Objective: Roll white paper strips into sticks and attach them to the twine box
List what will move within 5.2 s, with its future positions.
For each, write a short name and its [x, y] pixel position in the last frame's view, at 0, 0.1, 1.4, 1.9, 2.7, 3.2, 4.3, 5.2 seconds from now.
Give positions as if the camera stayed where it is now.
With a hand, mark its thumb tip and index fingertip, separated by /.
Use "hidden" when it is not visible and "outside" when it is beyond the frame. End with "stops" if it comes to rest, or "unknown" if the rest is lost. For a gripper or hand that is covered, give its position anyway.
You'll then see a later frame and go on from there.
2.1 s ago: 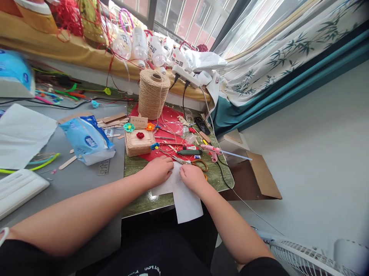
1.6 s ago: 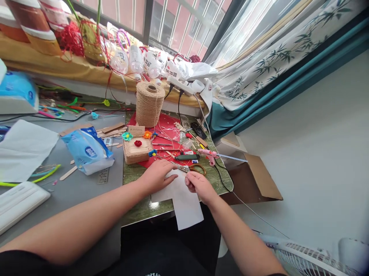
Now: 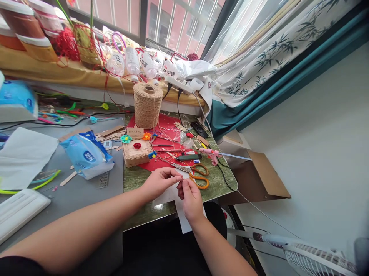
left hand: [182, 178]/[180, 179] [182, 176]/[180, 179] [176, 172]/[178, 172] [172, 181]/[174, 181] [180, 181]/[180, 175] [179, 174]/[177, 172] [184, 179]/[180, 174] [178, 178]/[178, 179]
right hand: [185, 180]/[179, 189] [185, 180]/[179, 189] [187, 177]/[184, 174] [181, 180]/[180, 182] [186, 175]/[184, 176] [189, 177]/[188, 176] [188, 180]/[189, 178] [185, 184]/[182, 183]

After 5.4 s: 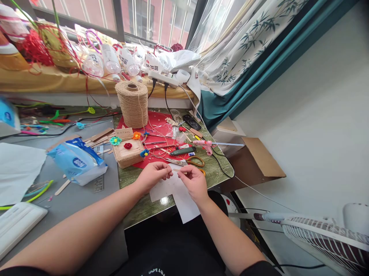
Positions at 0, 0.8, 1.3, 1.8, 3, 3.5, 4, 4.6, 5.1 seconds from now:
small thin pale stick: [175, 171] [180, 172] [174, 165] [171, 168] [179, 173] [178, 170] [172, 184] [179, 178] [184, 181]
left hand: [172, 170]/[171, 172] [175, 176]/[173, 174] [170, 170]/[168, 172] [168, 175]/[170, 175] [174, 176]/[175, 175] [169, 171]/[167, 173] [164, 175]/[167, 174] [178, 183]/[177, 180] [174, 176]/[173, 179]
right hand: [179, 173]/[181, 172] [181, 172]/[182, 168] [180, 166]/[179, 167] [177, 175]/[173, 179] [179, 173]/[180, 174] [179, 171]/[177, 173] [176, 186]/[172, 190] [180, 178]/[182, 179] [183, 183]/[184, 181]

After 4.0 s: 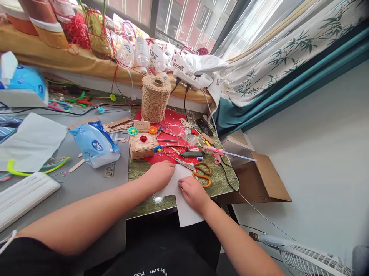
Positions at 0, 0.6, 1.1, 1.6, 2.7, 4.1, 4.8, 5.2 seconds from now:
small thin pale stick: [179, 185] [189, 180] [195, 184] [189, 179] [188, 179] [192, 181] [188, 177] [186, 172]
left hand: [172, 173]/[174, 173] [188, 185]/[186, 182] [186, 177]/[183, 180] [187, 178]/[185, 177] [186, 177]/[185, 173] [187, 184]/[188, 184] [187, 188]/[192, 176] [183, 174]/[184, 171]
right hand: [182, 187]/[178, 190] [191, 180]/[192, 182] [193, 186]/[195, 185] [189, 182]/[191, 176] [192, 183]/[188, 185] [200, 177]/[198, 180] [195, 175]/[193, 177] [192, 178]/[192, 181]

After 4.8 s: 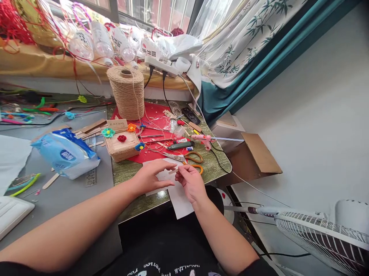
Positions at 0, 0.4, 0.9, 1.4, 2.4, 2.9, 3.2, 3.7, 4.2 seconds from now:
small thin pale stick: [174, 170] [171, 165] [166, 160] [173, 170] [166, 165] [177, 161] [173, 163] [177, 169] [192, 188]
left hand: [174, 181]/[177, 168] [168, 168]/[170, 165] [168, 166]/[166, 166] [172, 171]/[168, 169] [163, 169]/[161, 170] [166, 177]/[164, 170] [166, 178]/[168, 166] stops
right hand: [180, 167]/[180, 169] [178, 171]/[179, 174] [188, 166]/[190, 171] [178, 171]/[180, 176] [169, 166]/[169, 166] [178, 164]/[175, 163] [174, 166]/[174, 168] [179, 171]/[178, 173] [195, 187]/[194, 190]

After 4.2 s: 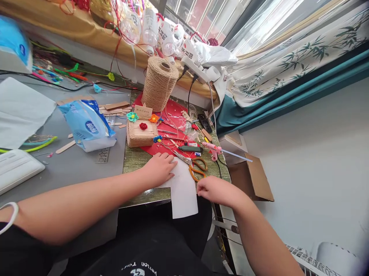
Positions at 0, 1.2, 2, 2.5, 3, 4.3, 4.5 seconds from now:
small thin pale stick: [197, 192] [190, 169] [185, 182] [185, 174] [185, 172] stops
left hand: [174, 175]/[177, 164] [180, 166]/[178, 166] [173, 167]/[176, 167] [182, 179]/[184, 171] [183, 173]/[182, 172] stops
right hand: [199, 192]/[198, 194] [188, 170]/[188, 171] [186, 184]/[186, 188] [187, 172]/[185, 174] [188, 173]/[186, 173] [191, 170]/[188, 171] [192, 170]/[191, 169]

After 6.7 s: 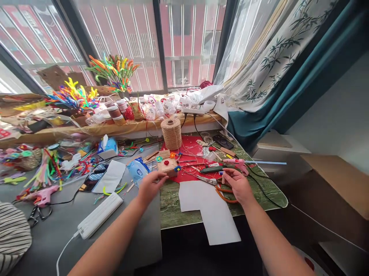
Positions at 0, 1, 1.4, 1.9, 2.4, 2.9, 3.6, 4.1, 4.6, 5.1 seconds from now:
small thin pale stick: [221, 173] [165, 173] stops
right hand: [225, 174]/[224, 171] [167, 180]/[167, 181] [167, 175]/[168, 175] [167, 175]/[165, 174] [169, 172]/[168, 174] [170, 173]/[170, 176] [169, 173]/[169, 176] [170, 176]/[169, 177] [169, 173]/[169, 176] [168, 173]/[169, 175]

